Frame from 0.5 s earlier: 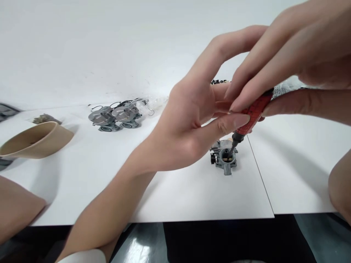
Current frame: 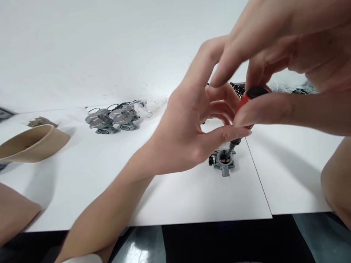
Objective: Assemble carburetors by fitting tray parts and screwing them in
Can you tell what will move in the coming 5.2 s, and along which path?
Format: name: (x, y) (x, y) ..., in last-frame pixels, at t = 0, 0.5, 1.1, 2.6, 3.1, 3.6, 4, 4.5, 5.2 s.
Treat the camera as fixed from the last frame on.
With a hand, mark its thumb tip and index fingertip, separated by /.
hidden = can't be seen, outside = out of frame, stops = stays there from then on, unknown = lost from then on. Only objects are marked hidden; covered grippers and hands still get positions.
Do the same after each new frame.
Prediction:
red-handled screwdriver: (245, 113) (240, 118) (227, 118) (189, 134) stops
gray metal carburetor: (223, 160) (223, 160) (228, 158) hidden outside outside hidden hidden hidden
gray metal carburetor: (125, 117) (125, 117) (125, 117) (108, 112) (181, 131) (244, 162) (238, 160) stops
brass shaft with black lever: hidden hidden hidden hidden hidden hidden hidden (197, 114) (201, 126)
left hand: (255, 134)/(276, 52) (259, 137)/(267, 87) (237, 127)/(245, 100) outside (178, 125)/(175, 120) (236, 162)/(239, 152) (212, 120)/(210, 120) (200, 115)/(194, 111) (204, 120)/(195, 119)

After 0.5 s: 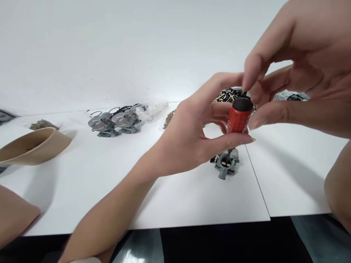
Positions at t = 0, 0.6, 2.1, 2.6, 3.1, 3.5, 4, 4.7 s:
red-handled screwdriver: (237, 124) (225, 124) (190, 137) stops
gray metal carburetor: (226, 162) (227, 161) hidden outside outside hidden hidden hidden
gray metal carburetor: (127, 121) (127, 121) (119, 117) (182, 135) (243, 165) (237, 162) stops
brass shaft with black lever: hidden hidden hidden hidden hidden hidden (197, 119) (201, 130)
left hand: (254, 142)/(260, 98) (234, 132)/(241, 108) outside (179, 129)/(176, 124) (235, 164)/(237, 155) (211, 124)/(209, 124) (200, 119)/(194, 116) (204, 124)/(196, 123)
right hand: (246, 108)/(257, 83) (219, 169)/(222, 160) unknown

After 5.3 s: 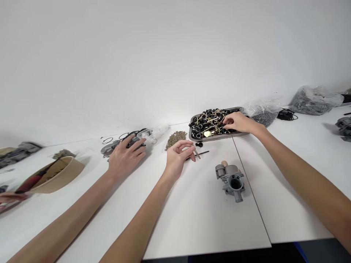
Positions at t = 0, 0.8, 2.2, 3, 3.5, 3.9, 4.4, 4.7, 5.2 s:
gray metal carburetor: (231, 181) (231, 181) (231, 181) (231, 181) (233, 183) (227, 170) stops
brass shaft with black lever: (196, 151) (192, 150) (193, 146) (201, 152) (207, 153) (210, 157) stops
left hand: (198, 147)/(193, 145) (192, 143)/(186, 141) (185, 139)/(178, 140) (201, 151)/(199, 145) (207, 152)/(201, 149) (211, 155)/(204, 152) (208, 153)/(202, 151) (209, 153)/(203, 151) (210, 153)/(203, 154)
right hand: (224, 128)/(223, 127) (200, 140)/(195, 139) (200, 152)/(189, 139) (197, 148)/(195, 135) (218, 168)/(215, 172) (222, 151)/(218, 154) stops

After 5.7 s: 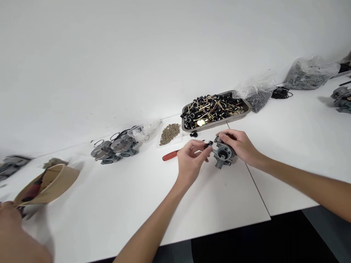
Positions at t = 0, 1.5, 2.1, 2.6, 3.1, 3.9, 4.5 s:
red-handled screwdriver: (173, 154) (173, 154) (173, 154) (180, 150) (157, 135) (140, 136) (134, 137)
gray metal carburetor: (224, 152) (225, 152) (225, 152) (229, 176) (229, 180) stops
brass shaft with black lever: (212, 147) (215, 152) (215, 151) (220, 181) (220, 188) stops
left hand: (212, 146)/(204, 148) (213, 154)/(213, 151) (214, 153)/(214, 148) (187, 152)/(184, 146) (155, 130)/(156, 131) (137, 128)/(137, 133) (129, 127)/(131, 133)
right hand: (219, 133)/(217, 138) (218, 136)/(216, 140) (218, 135)/(217, 140) (212, 160)/(210, 165) (220, 144)/(220, 143) (221, 149)/(223, 149) (220, 151)/(221, 150)

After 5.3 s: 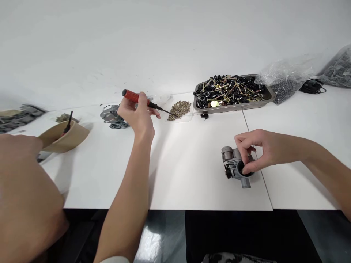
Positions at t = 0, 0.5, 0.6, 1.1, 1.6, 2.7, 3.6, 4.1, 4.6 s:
red-handled screwdriver: (147, 103) (148, 103) (151, 104) (172, 106) (167, 112) (194, 114) (196, 114) (207, 104) hidden
tiny brass screw: hidden hidden (186, 118) (187, 132) (186, 135) (226, 138) (229, 140) (233, 136) (243, 125)
left hand: (144, 90)/(144, 100) (144, 89)/(145, 100) (146, 89)/(146, 100) (171, 92)/(169, 102) (169, 98)/(166, 105) (191, 98)/(191, 110) (191, 100)/(192, 109) (214, 98)/(208, 98) (256, 68)/(246, 66)
right hand: (242, 173)/(249, 166) (231, 152)/(231, 149) (229, 144)/(230, 145) (230, 132)/(231, 135) (228, 135)/(230, 137) (224, 143)/(221, 140) (223, 144)/(228, 146) (226, 141)/(233, 142) (233, 131)/(240, 131)

